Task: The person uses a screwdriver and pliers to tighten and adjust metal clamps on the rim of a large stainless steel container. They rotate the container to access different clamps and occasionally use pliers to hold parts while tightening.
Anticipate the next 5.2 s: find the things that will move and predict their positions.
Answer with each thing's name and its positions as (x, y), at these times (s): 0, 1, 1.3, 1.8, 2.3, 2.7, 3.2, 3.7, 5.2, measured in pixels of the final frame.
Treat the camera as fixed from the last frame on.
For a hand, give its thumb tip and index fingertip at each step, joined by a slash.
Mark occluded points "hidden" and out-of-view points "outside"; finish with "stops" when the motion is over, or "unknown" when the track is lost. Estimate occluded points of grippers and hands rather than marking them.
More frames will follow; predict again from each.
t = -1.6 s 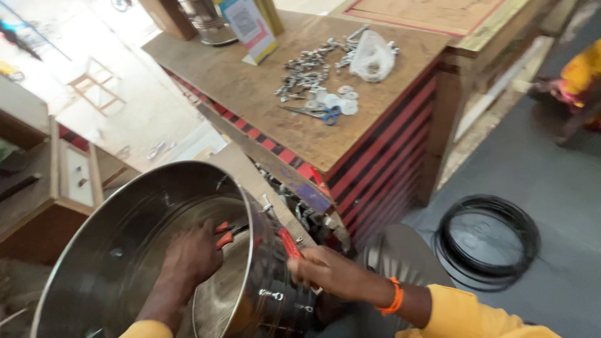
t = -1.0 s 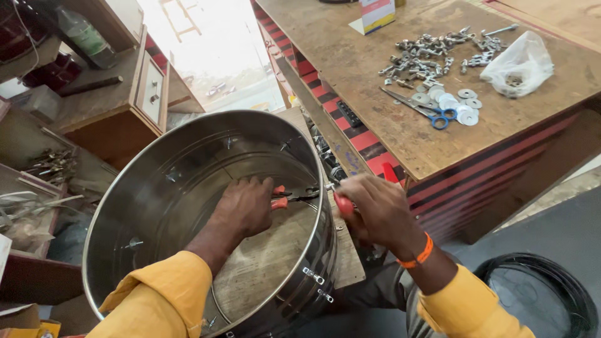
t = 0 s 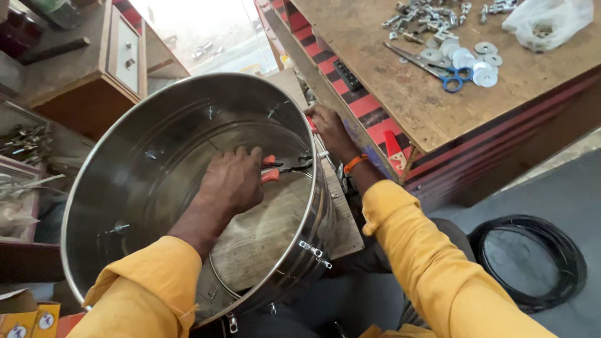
pliers with orange-red handles: (271, 169) (274, 167) (274, 168) (274, 168) (273, 170) (271, 169) (269, 168) (268, 165) (270, 155)
red-handled screwdriver: (313, 128) (337, 187) (339, 195) (351, 208) (353, 214) (342, 206) (303, 133) (306, 89) (291, 80)
left hand: (275, 173)/(255, 162) (267, 178)/(255, 162) (274, 174)/(256, 162) (273, 174)/(255, 164) (278, 175)/(253, 167) (275, 174)/(255, 165) (259, 180)/(251, 164) (247, 181)/(245, 161) (254, 167)/(249, 148)
right hand: (314, 116)/(304, 117) (338, 199)/(338, 198) (340, 208)/(342, 215) (365, 234)/(367, 258) (358, 247)/(380, 242) (347, 228)/(333, 229) (296, 106)/(301, 110) (279, 65)/(291, 80) (266, 53)/(256, 48)

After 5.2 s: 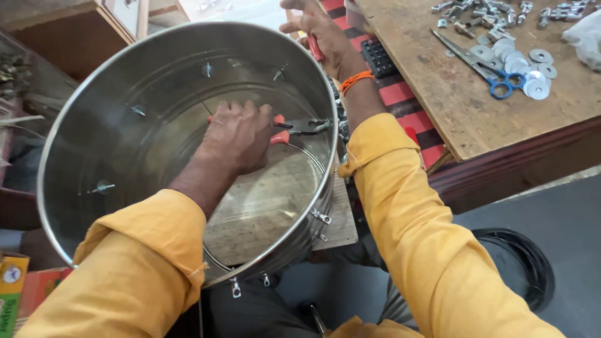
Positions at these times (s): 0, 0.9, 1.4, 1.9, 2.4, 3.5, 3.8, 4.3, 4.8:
pliers with orange-red handles: (281, 131) (281, 132) (280, 134) (282, 138) (279, 139) (279, 140) (282, 146) (198, 142) (407, 123)
red-handled screwdriver: (317, 54) (325, 104) (328, 123) (332, 129) (334, 160) (338, 173) (360, 223) (371, 252) (368, 263)
left hand: (262, 141)/(260, 119) (265, 144)/(263, 121) (268, 138)/(263, 120) (270, 144)/(266, 123) (267, 142)/(258, 129) (270, 143)/(262, 133) (261, 149)/(263, 145) (196, 173)/(180, 167) (419, 162)/(372, 108)
right hand: (296, 18)/(287, 11) (324, 67)/(313, 72) (326, 119)/(325, 114) (332, 127)/(328, 125) (340, 154)/(336, 171) (341, 179)/(341, 188) (363, 230)/(364, 243) (375, 264)/(378, 275) (374, 273)/(377, 282)

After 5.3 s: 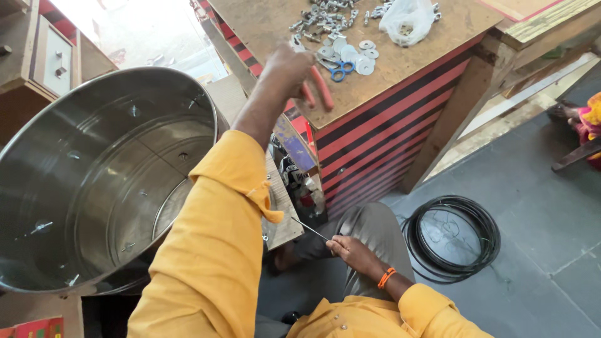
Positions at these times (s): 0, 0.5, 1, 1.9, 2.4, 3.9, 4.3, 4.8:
large stainless steel drum shell: (113, 183) (113, 183) (114, 206) (110, 156) stops
red-handled screwdriver: (324, 238) (325, 235) (320, 223) (235, 122) (233, 115) (249, 192) (229, 165) (215, 102)
left hand: (311, 58)/(302, 66) (160, 247)/(143, 203) (160, 261)/(125, 270) (223, 153)/(223, 148) (225, 155)/(224, 150) (210, 153)/(213, 148) stops
right hand: (330, 244)/(336, 253) (329, 245)/(325, 232) (324, 233)/(324, 222) (238, 115)/(245, 100) (231, 108)/(239, 90) (251, 228)/(255, 196) (219, 202)/(218, 185) (180, 60)/(179, 50)

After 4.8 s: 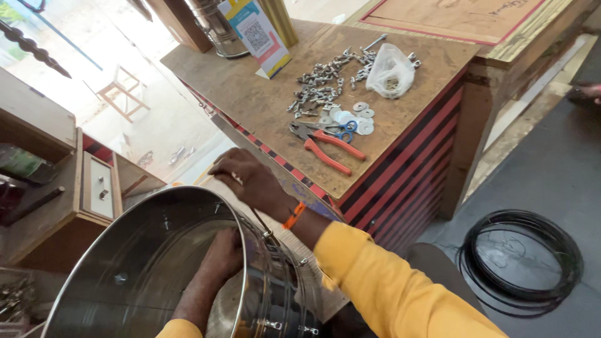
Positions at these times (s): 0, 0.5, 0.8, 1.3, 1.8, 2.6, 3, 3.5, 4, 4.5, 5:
pliers with orange-red handles: (324, 146) (324, 146) (324, 146) (324, 146) (324, 146) (324, 146) (324, 144) (313, 147) (277, 141) (97, 246) (153, 251)
red-handled screwdriver: (252, 207) (284, 241) (292, 259) (297, 276) (279, 269) (298, 277) (302, 277) (308, 277) (314, 277) (320, 271) (328, 266)
left hand: (254, 248)/(253, 244) (254, 250)/(252, 242) (252, 252)/(252, 243) (254, 251)/(251, 247) (255, 253)/(253, 248) (298, 181)/(289, 156) (384, 164)/(363, 153) (345, 180)/(326, 147) (299, 162)/(280, 153) (75, 260)/(85, 258) (142, 295)/(139, 277)
right hand: (215, 178)/(213, 171) (287, 235)/(283, 242) (298, 270)/(298, 258) (307, 302)/(310, 275) (279, 300)/(276, 286) (314, 317)/(302, 303) (328, 317)/(318, 300) (329, 316)/(326, 303) (325, 308)/(322, 299) (337, 302)/(329, 287) (344, 293)/(337, 278)

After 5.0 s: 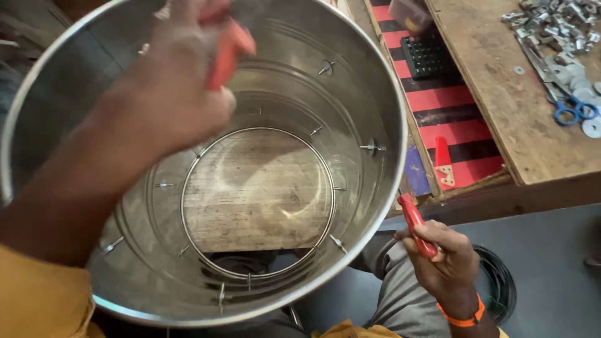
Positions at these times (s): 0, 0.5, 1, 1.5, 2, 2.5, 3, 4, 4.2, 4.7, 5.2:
pliers with orange-red handles: (227, 39) (304, 130) (307, 136) (307, 145) (304, 125) (301, 121) (304, 124) (298, 115) (295, 113) (295, 112) (299, 118)
red-handled screwdriver: (408, 207) (431, 244) (443, 248) (425, 236) (419, 154) (398, 38) (392, 98) (381, 191) (394, 186) (431, 179) (427, 72)
left hand: (226, 92)/(236, 64) (250, 171)/(280, 119) (258, 157)/(254, 131) (262, 142)/(276, 120) (306, 133)/(288, 110) (311, 133)/(298, 101) (320, 136)/(302, 109) (315, 130)/(304, 109) (303, 125)/(299, 102) (316, 124)/(299, 104) (318, 130)/(299, 103)
right hand: (404, 240)/(415, 225) (417, 240)/(436, 226) (435, 230)/(446, 219) (413, 238)/(432, 224) (410, 173)/(438, 147) outside (366, 73)/(356, 96) (390, 217)/(375, 243) (399, 229)/(384, 244) (417, 228)/(441, 198) (441, 39)/(434, 50)

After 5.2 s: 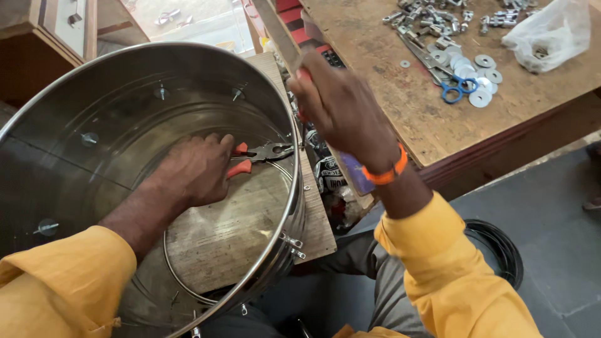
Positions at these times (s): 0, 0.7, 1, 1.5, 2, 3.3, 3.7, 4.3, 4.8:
large stainless steel drum shell: (146, 195) (146, 195) (146, 195) (146, 195) (146, 195) (146, 195) (174, 179) (159, 173) (148, 178)
pliers with orange-red handles: (242, 159) (246, 154) (241, 154) (235, 156) (240, 155) (275, 135) (306, 133) (304, 126) (305, 126)
red-handled screwdriver: (302, 105) (290, 93) (283, 97) (275, 97) (286, 99) (293, 132) (296, 140) (300, 154) (309, 189)
left hand: (248, 169)/(227, 149) (244, 165)/(228, 145) (236, 162)/(228, 144) (238, 164)/(225, 148) (235, 164)/(226, 145) (291, 158)/(265, 160) (301, 164)/(294, 148) (296, 154)/(278, 145) (295, 156)/(280, 143)
right hand: (298, 78)/(305, 84) (274, 68)/(266, 72) (288, 77)/(274, 63) (262, 79)/(263, 65) (266, 76)/(266, 75) (294, 131)/(287, 122) (293, 132)/(294, 124) (306, 166)/(304, 142) (314, 209)/(315, 200)

